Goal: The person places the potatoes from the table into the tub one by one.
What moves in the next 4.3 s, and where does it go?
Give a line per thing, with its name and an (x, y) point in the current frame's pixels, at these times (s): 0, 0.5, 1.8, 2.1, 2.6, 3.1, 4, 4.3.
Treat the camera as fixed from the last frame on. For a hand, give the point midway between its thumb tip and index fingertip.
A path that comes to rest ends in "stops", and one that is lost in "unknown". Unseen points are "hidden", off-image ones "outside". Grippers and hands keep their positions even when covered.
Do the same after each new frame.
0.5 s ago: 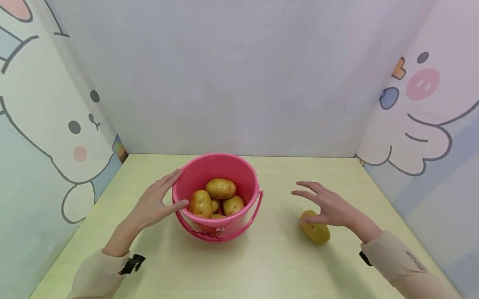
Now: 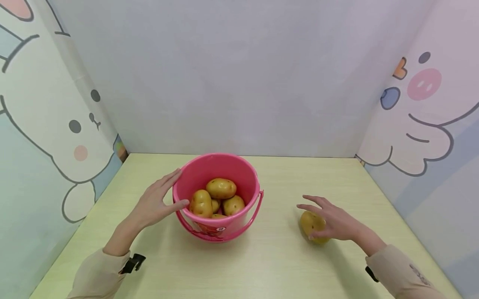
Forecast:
yellow oval potato: (315, 227) (314, 227) (313, 226) (313, 225) (309, 218) (307, 217) (306, 209) (307, 204)
right hand: (306, 224) (310, 232) (308, 234) (307, 233) (304, 227) (302, 227) (300, 222) (301, 215)

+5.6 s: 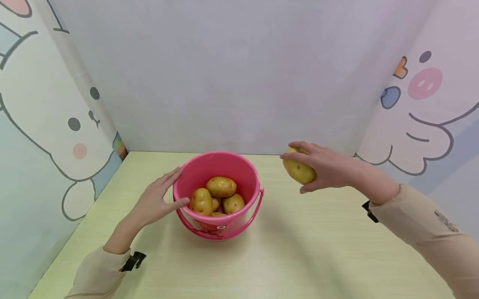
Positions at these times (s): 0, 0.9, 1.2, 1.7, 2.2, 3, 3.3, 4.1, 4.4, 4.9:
yellow oval potato: (299, 166) (272, 151) (258, 147) (239, 151) (225, 156) (216, 165) (228, 204) stops
right hand: (293, 176) (263, 158) (249, 153) (227, 156) (213, 161) (205, 171) (209, 171) (219, 166) (229, 166) (253, 171)

